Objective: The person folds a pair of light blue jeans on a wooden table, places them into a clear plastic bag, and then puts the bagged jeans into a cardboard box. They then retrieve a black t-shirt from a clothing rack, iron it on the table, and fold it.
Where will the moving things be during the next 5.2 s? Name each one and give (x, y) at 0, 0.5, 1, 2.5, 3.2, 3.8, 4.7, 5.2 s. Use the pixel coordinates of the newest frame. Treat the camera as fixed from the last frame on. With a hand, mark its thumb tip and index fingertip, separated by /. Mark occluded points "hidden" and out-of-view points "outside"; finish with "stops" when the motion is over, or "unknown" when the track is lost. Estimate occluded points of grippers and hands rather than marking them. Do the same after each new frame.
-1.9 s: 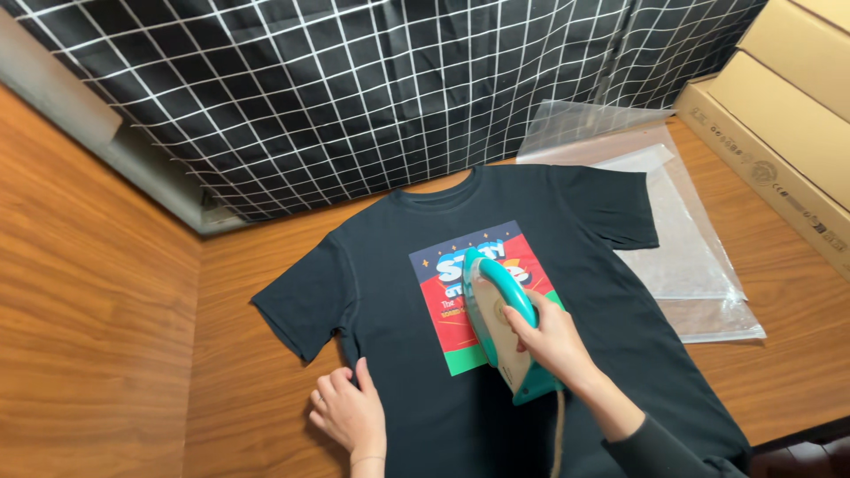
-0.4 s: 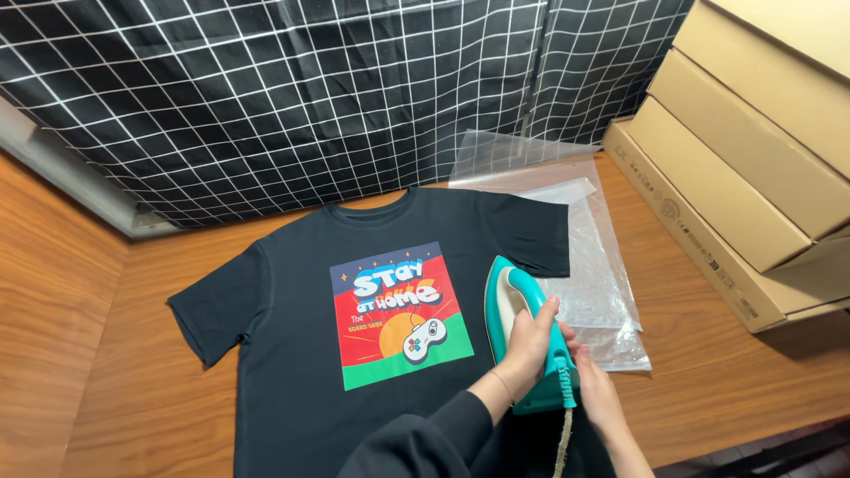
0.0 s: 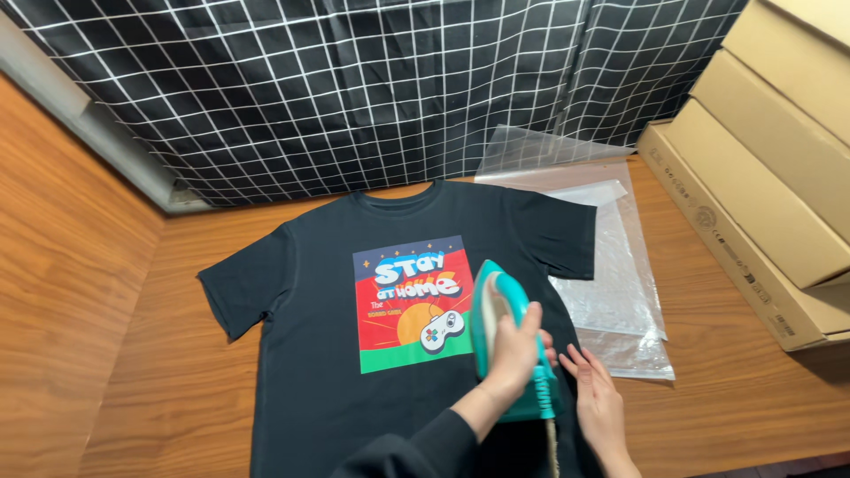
teal and white iron: (510, 343) (414, 353) (283, 381) (174, 463) (354, 448) (526, 459) (557, 447) outside
left hand: (532, 305)/(535, 331) (424, 313)/(432, 337) (278, 342)/(291, 363) (236, 405)/(229, 386) (245, 423)/(265, 392) (236, 426)/(261, 397) (568, 462)/(558, 428) outside
right hand: (581, 369)/(555, 360) (557, 374)/(552, 355) (559, 374)/(553, 356) (224, 461)/(249, 434) (399, 432)/(405, 421) (553, 435)/(546, 425) (597, 448)/(591, 426) (571, 444)/(577, 421)

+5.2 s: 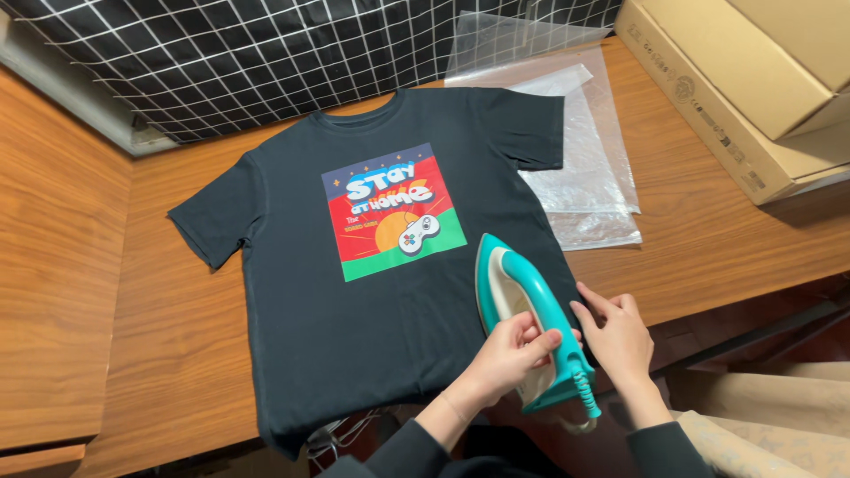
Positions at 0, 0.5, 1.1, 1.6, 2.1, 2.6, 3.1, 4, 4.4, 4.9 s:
teal and white iron: (529, 321) (406, 345) (214, 394) (38, 356) (97, 332) (96, 340) stops
clear plastic bags: (567, 135) (567, 135) (567, 135) (567, 135) (567, 135) (567, 135) (567, 137) (613, 177) (634, 196) (634, 196)
left hand: (556, 333)/(562, 332) (434, 358)/(445, 356) (258, 393)/(281, 377) (154, 403)/(151, 366) (180, 378)/(177, 351) (273, 348)/(252, 338) (268, 297)/(240, 291) (257, 285)/(247, 293) (260, 278)/(248, 288) (258, 268)/(248, 275)
right hand: (572, 306)/(575, 288) (580, 297)/(590, 278) (571, 307)/(580, 278) (451, 315)/(448, 292) (450, 314)/(448, 291) (530, 270)/(543, 249) (606, 179)/(645, 188) unknown

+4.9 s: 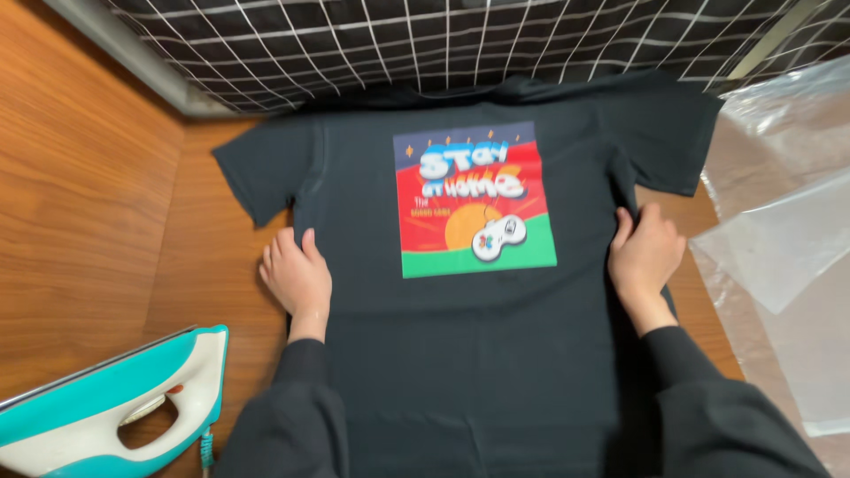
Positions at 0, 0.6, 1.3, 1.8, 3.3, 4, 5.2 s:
teal and white iron: (122, 409) (122, 409) (122, 409) (169, 350) (518, 350) (641, 347) (476, 358)
black printed t-shirt: (475, 255) (470, 203) stops
left hand: (306, 235)/(292, 239) (305, 332)/(285, 324) (152, 373)/(89, 369) (114, 360)/(85, 337) (277, 336)/(290, 322) (316, 325)/(323, 307) (475, 333)/(492, 362)
right hand: (620, 215)/(636, 228) (561, 349)/(566, 319) (515, 310)/(521, 288) (181, 419)/(186, 385) (525, 311)/(522, 339) (679, 315)/(665, 298) (660, 339)/(672, 320)

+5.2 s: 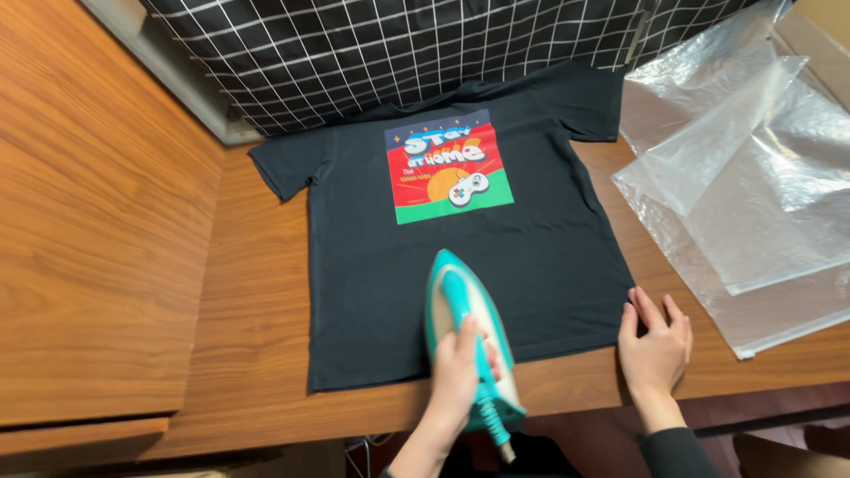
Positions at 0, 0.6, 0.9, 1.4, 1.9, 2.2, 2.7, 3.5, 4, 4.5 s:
teal and white iron: (469, 339) (317, 362) (259, 339) (185, 269) (176, 280) (179, 301) (190, 289) stops
black printed t-shirt: (456, 220) (456, 220) (456, 220) (456, 220) (456, 220) (461, 226) (533, 269) (558, 307) (577, 379) (581, 403)
left hand: (466, 318)/(484, 342) (300, 339)/(322, 348) (274, 348)/(279, 339) (224, 317)/(214, 325) (213, 322)/(199, 319) (216, 335)/(197, 341) (339, 325)/(316, 325) (469, 368)/(478, 339) (472, 287)/(484, 257) (451, 357)/(429, 345)
right hand: (630, 310)/(637, 292) (636, 303)/(642, 288) (618, 307)/(622, 287) (473, 326)/(481, 303) (462, 325)/(481, 303) (474, 318)/(482, 315) (602, 377)/(616, 384) (469, 320)/(491, 316) outside outside

